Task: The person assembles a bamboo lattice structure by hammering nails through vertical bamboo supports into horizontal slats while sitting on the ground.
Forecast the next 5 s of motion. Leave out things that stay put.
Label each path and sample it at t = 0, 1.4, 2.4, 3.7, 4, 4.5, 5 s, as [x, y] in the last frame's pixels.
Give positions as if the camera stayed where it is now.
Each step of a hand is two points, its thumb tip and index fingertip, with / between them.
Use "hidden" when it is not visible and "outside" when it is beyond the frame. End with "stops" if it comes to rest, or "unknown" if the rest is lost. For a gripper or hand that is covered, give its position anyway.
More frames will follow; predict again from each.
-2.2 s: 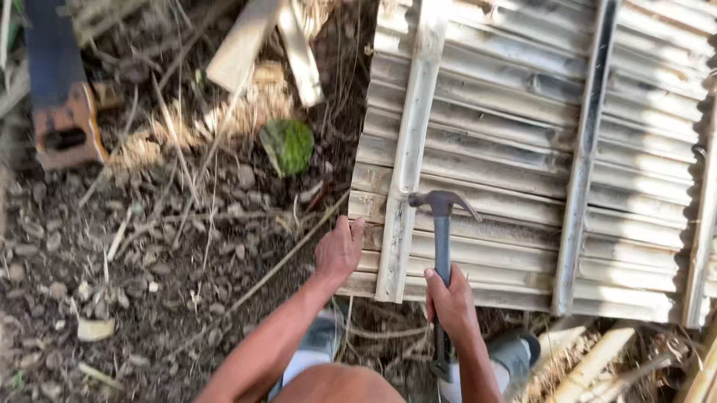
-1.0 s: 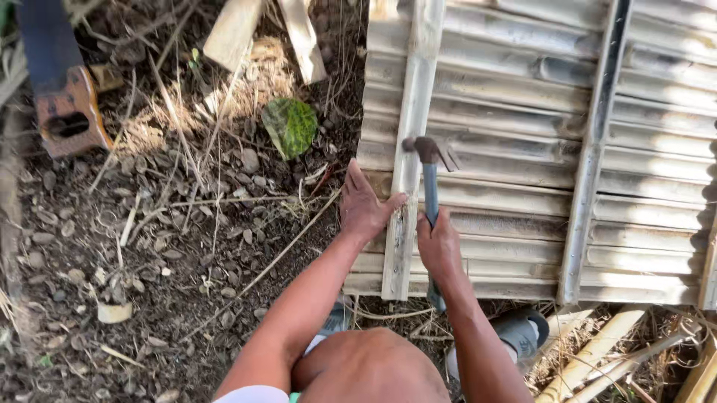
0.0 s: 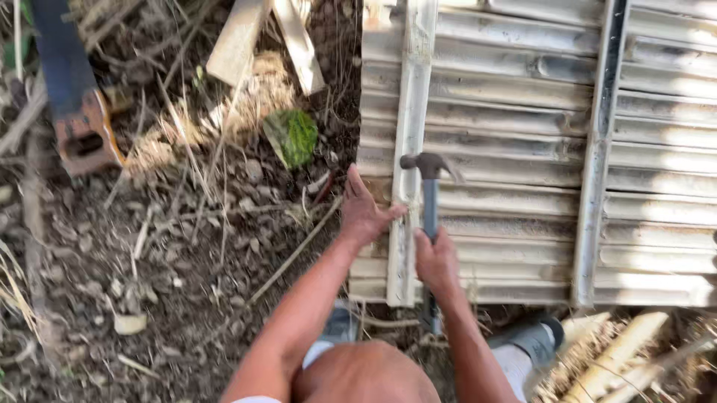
claw hammer with grey-blue handle: [430, 208] [434, 197] [434, 189] [552, 120] [438, 189] [459, 300] [490, 142]
left hand: [412, 217]/[351, 170] [407, 220]/[351, 172] [412, 216]/[353, 165] [405, 223]/[350, 174] [402, 222]/[350, 172] [399, 216]/[399, 204] [443, 214]/[449, 181]
right hand: [425, 231]/[427, 237] [437, 212]/[430, 223] [431, 208]/[429, 217] [485, 171]/[481, 180] [428, 219]/[436, 229] [439, 321]/[441, 324] [458, 177]/[460, 184]

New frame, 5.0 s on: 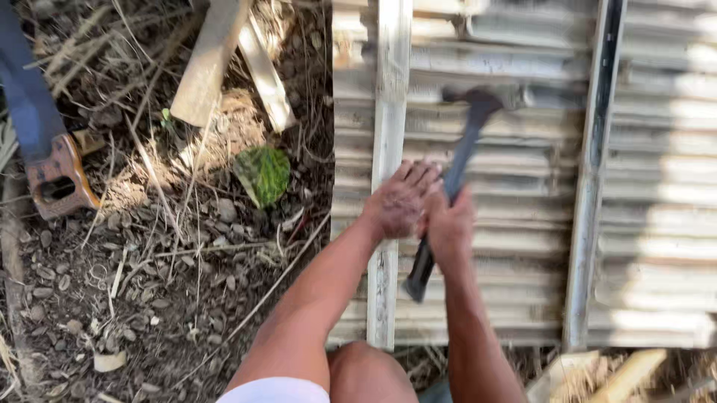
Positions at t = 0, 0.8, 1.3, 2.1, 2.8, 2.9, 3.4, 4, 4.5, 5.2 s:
claw hammer with grey-blue handle: [462, 159] [551, 137] [522, 135] [439, 130] [549, 92] [467, 124] [521, 72] [550, 69] [574, 31] [412, 116]
right hand: [428, 198]/[431, 203] [483, 181]/[484, 186] [456, 179]/[459, 183] [428, 152]/[431, 162] [475, 141]/[476, 147] [433, 160]/[438, 158] [478, 109]/[476, 121] [482, 97]/[476, 113] [485, 87]/[488, 96] [422, 140]/[436, 140]

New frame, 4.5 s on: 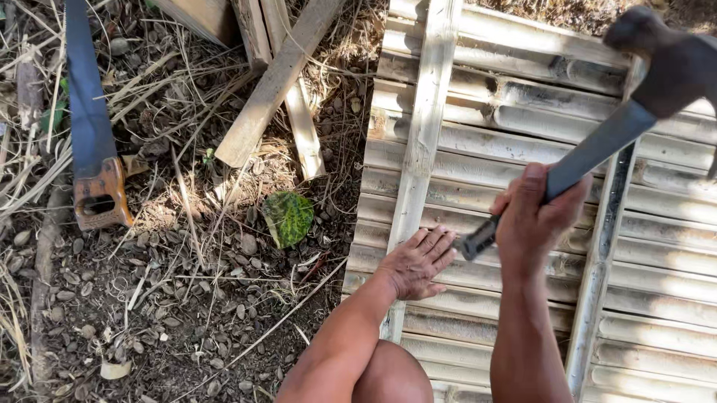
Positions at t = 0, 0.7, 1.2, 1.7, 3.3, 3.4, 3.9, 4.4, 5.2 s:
claw hammer with grey-blue handle: [605, 140] [437, 179] [520, 144] [556, 131] [451, 118] [459, 112] [434, 143] [529, 89] [467, 50]
left hand: [441, 288]/[451, 249] [434, 291]/[438, 256] [437, 293]/[447, 255] [439, 298]/[449, 263] [436, 296]/[444, 257] [438, 299]/[449, 259] [437, 293]/[445, 253] stops
right hand: [512, 174]/[514, 181] [445, 204]/[458, 205] [467, 162]/[470, 168] [505, 143]/[504, 159] [443, 147]/[453, 151] [450, 133]/[459, 142] [429, 174]/[442, 172] [491, 152]/[492, 156] [475, 96]/[486, 84]

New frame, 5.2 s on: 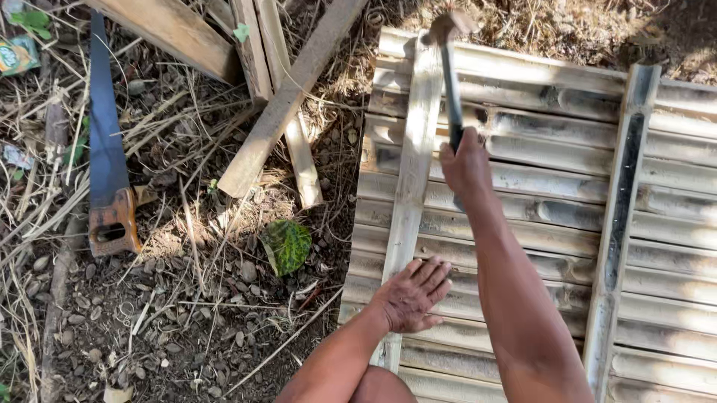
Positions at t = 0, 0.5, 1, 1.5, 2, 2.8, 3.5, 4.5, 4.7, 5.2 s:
claw hammer with grey-blue handle: [451, 90] [450, 87] [467, 77] [472, 111] [453, 131] [612, 314] outside outside outside outside
left hand: [439, 320]/[447, 279] [438, 321]/[447, 281] [443, 314]/[452, 275] [432, 311]/[443, 273] [434, 311]/[443, 272] [441, 298]/[446, 263] [364, 352]/[347, 328] outside outside outside
right hand: [462, 130]/[472, 119] [459, 133]/[475, 121] [468, 130]/[486, 126] [466, 163]/[484, 149] [451, 180]/[469, 177] [587, 358]/[607, 367] outside outside outside outside

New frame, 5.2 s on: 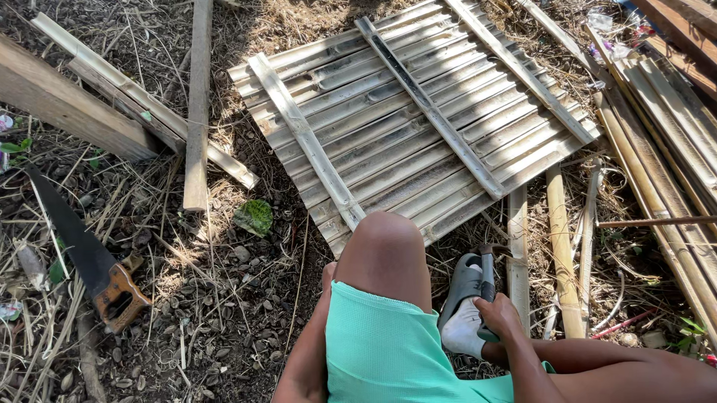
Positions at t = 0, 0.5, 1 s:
bamboo slat panel: [412, 118] [412, 118] [398, 138]
left hand: [353, 231]/[342, 254] [350, 234]/[343, 256] [309, 258]/[307, 273]
right hand: [476, 298]/[491, 306] [477, 296]/[483, 298] [471, 297]/[484, 282]

